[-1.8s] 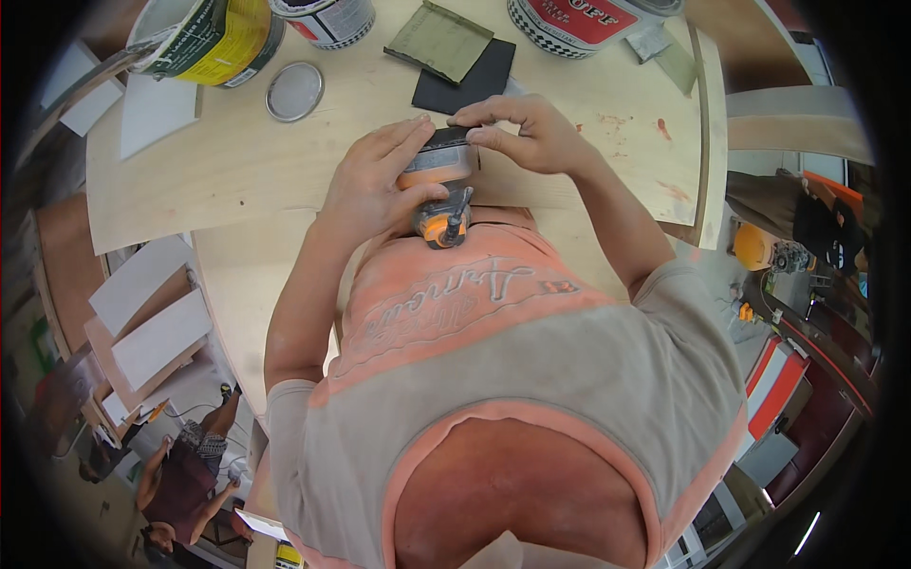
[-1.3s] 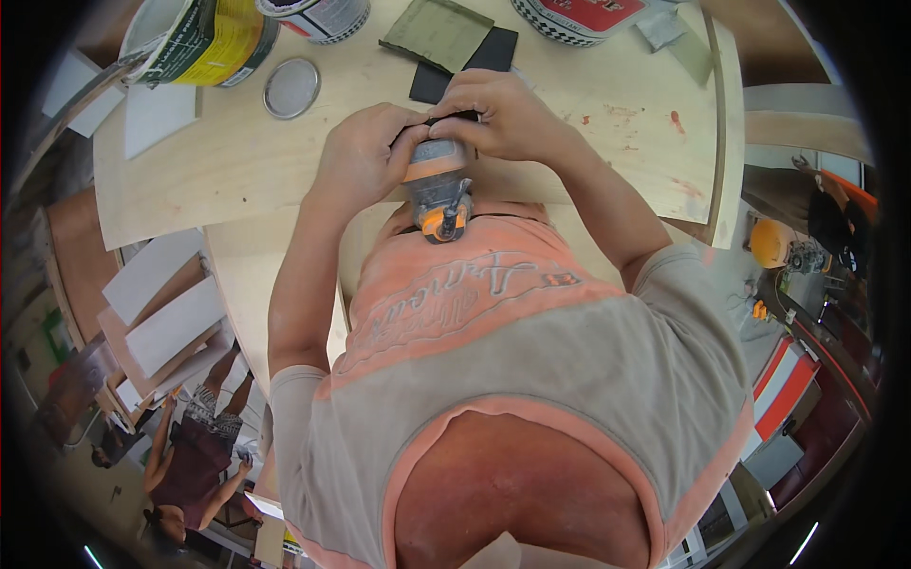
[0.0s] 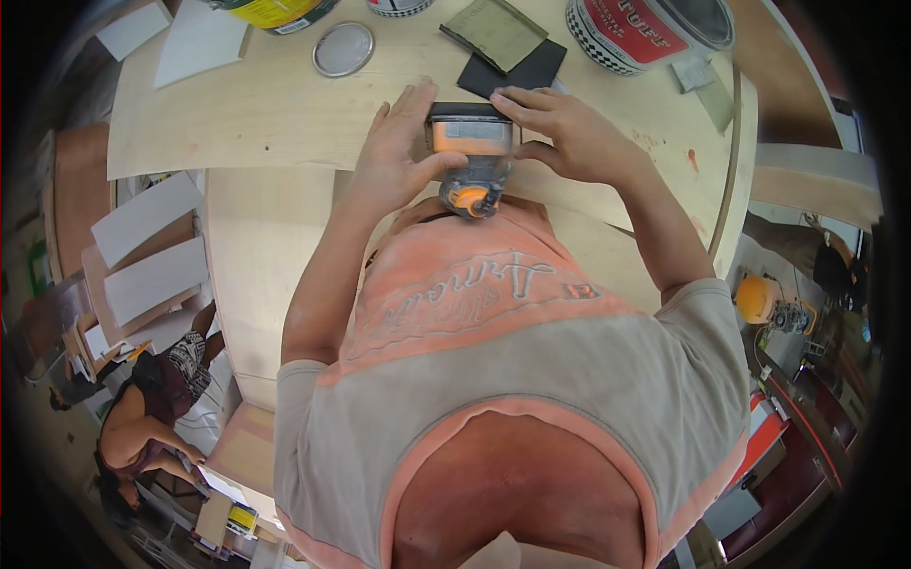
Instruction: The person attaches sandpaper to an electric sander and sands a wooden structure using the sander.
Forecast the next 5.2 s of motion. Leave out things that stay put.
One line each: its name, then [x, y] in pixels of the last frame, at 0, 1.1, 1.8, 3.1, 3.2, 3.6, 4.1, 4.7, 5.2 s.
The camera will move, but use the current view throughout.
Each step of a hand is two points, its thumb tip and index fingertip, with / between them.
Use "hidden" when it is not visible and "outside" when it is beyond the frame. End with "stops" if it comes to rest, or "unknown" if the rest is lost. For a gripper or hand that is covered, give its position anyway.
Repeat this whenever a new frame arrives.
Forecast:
orange and gray electric sander: [471, 154] [501, 146] [504, 134] [470, 142] [468, 148] [356, 179] [362, 266] [335, 252] [317, 239]
left hand: [460, 161]/[426, 84] [493, 152]/[473, 89] [496, 135]/[466, 73] [454, 158]/[479, 153] [453, 167]/[478, 161] [375, 215]/[379, 190] [380, 296]/[312, 286] [356, 274]/[310, 268] [326, 254]/[292, 252]
right hand: [523, 148]/[492, 95] [543, 113]/[530, 97] [568, 132]/[571, 89] [472, 213]/[480, 152] [482, 211]/[482, 160] [507, 268]/[510, 257] [438, 309]/[420, 247] [401, 258]/[388, 228] [346, 184]/[326, 164]

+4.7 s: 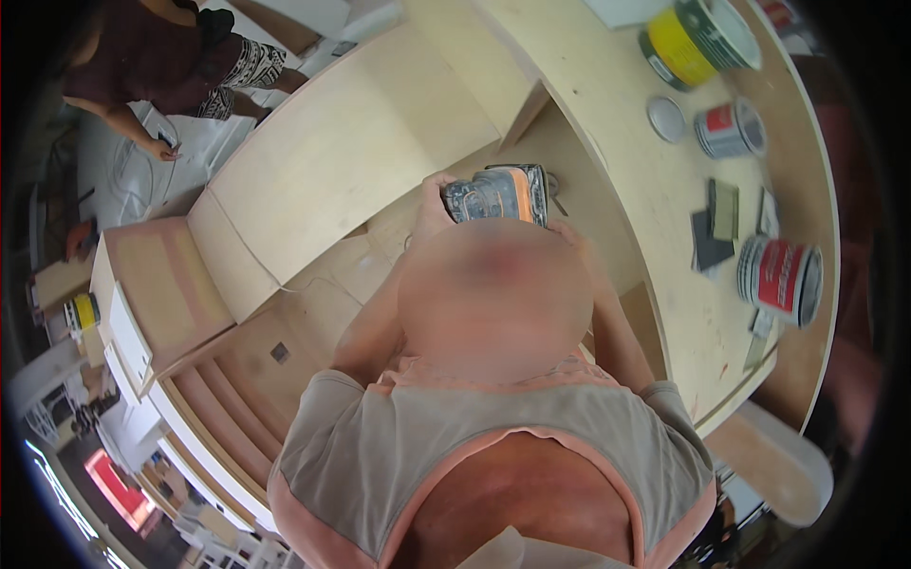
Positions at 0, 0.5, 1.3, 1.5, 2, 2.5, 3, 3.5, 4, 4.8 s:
orange and gray electric sander: [494, 196] [474, 169] [473, 106] [473, 101] [487, 83] [499, 75] [507, 101] [489, 86] [488, 75] [512, 116]
left hand: [491, 230]/[453, 182] [472, 187]/[435, 153] [461, 122]/[430, 100] [464, 119]/[431, 96] [476, 77]/[457, 85] [508, 96]/[458, 74] [511, 108]/[471, 102] [487, 87]/[459, 93] [494, 92]/[450, 77] [514, 132]/[480, 120]
right hand: [534, 256]/[539, 225] [565, 168]/[565, 139] [616, 156]/[620, 132] [615, 153]/[624, 129] [618, 154]/[627, 132] stops

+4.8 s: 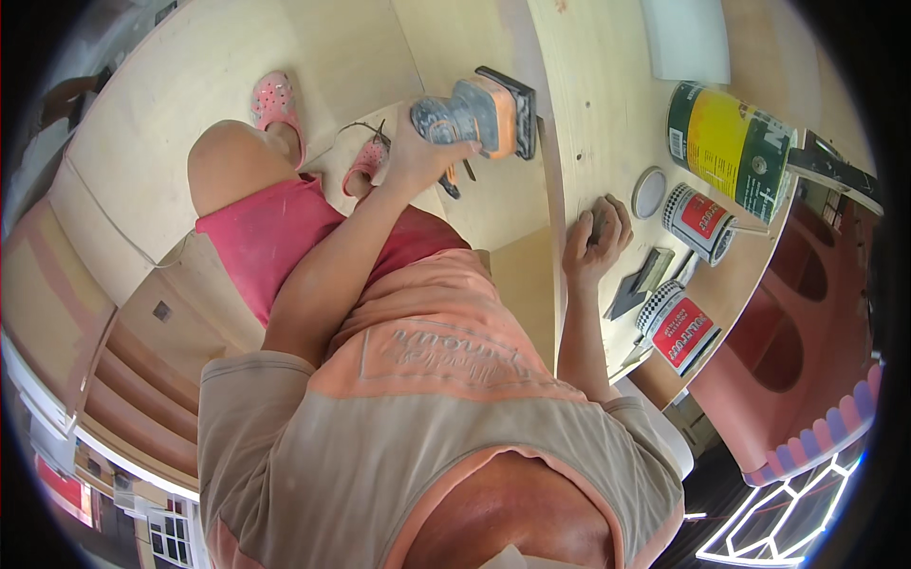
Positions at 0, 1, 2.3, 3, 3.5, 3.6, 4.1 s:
orange and gray electric sander: [475, 118] [475, 78] [478, 95] [463, 93] [468, 68] [462, 67] [472, 56]
left hand: [474, 146]/[428, 105] [472, 110]/[420, 64] [473, 132]/[428, 78] [464, 127]/[416, 83] [468, 101]/[410, 52] [465, 96]/[404, 55] [478, 79]/[406, 35]
right hand: [588, 216]/[604, 201] [586, 211]/[604, 198] [588, 213]/[606, 197] [587, 213]/[604, 198] [586, 214]/[603, 198] [586, 213]/[602, 197] [568, 233]/[595, 210]

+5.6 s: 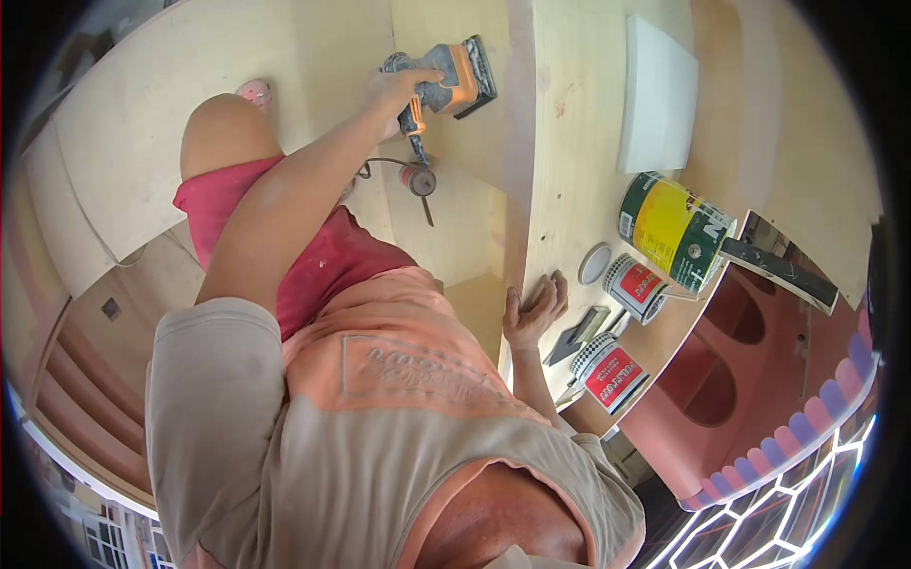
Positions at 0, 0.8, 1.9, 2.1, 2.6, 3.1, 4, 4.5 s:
orange and gray electric sander: [441, 80] [428, 43] [468, 49] [476, 123] [455, 101] [457, 149] [457, 147] [443, 50]
left hand: [444, 78]/[423, 72] [431, 57]/[390, 28] [465, 50]/[420, 15] [476, 141]/[422, 97] [457, 105]/[416, 92] [461, 161]/[415, 128] [461, 161]/[409, 127] [446, 54]/[399, 37]

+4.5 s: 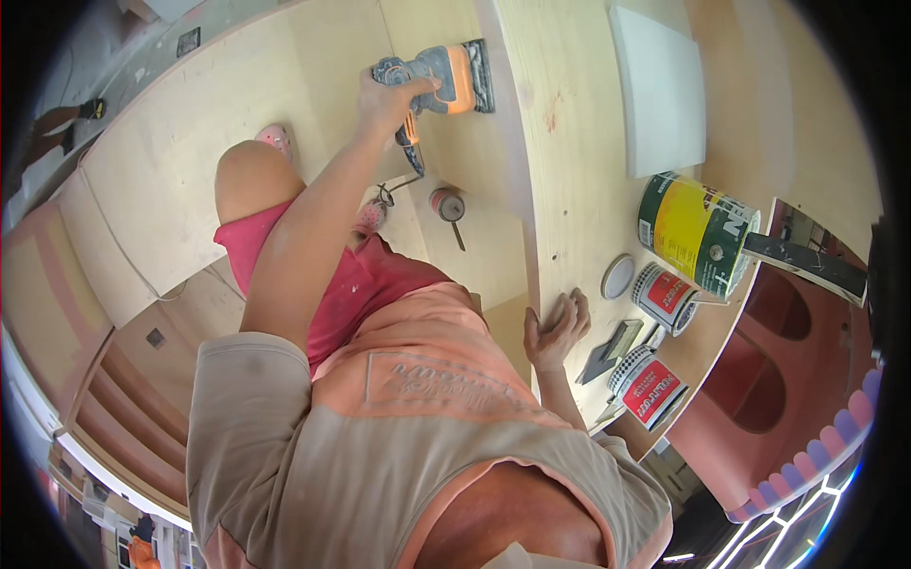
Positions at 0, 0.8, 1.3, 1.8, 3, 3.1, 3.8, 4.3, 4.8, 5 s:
orange and gray electric sander: [436, 80] [461, 109] [485, 138] [486, 132] [447, 142] [456, 144] [494, 120] [501, 203] [484, 119] [475, 132]
left hand: [437, 84]/[394, 73] [462, 128]/[411, 90] [484, 167]/[432, 106] [481, 152]/[429, 109] [408, 156]/[404, 100] [406, 166]/[414, 106] unknown
right hand: [532, 310]/[567, 294] [533, 310]/[568, 293] [533, 313]/[569, 295] [539, 301]/[573, 284] [419, 251]/[449, 232] [384, 191]/[418, 177] [436, 99]/[482, 172] [471, 178]/[475, 246] [436, 97]/[458, 179] [429, 103]/[453, 179]

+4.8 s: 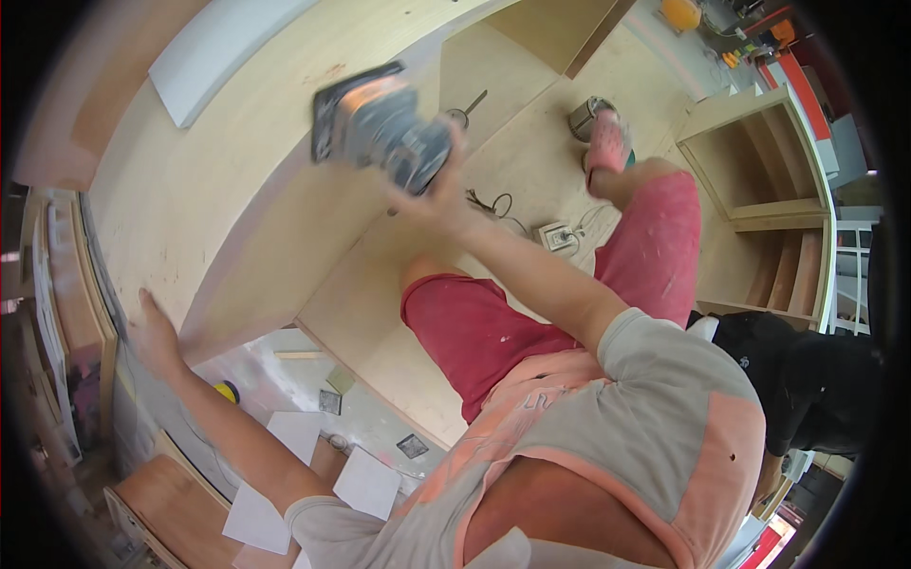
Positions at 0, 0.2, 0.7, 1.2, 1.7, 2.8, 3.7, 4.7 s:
orange and gray electric sander: [382, 128] [397, 129] [455, 92] [447, 90] [451, 89] [464, 75] [498, 25] [461, 73]
left hand: [145, 289]/[128, 323] [145, 287]/[128, 322] [139, 298]/[128, 333] [137, 302]/[129, 342] [139, 298]/[131, 340] stops
right hand: [387, 178]/[449, 117] [393, 183]/[451, 121] [451, 126]/[499, 96] [453, 136]/[493, 89] [457, 133]/[494, 88] [454, 115]/[507, 78] [496, 49]/[560, 23] [452, 119]/[500, 80]

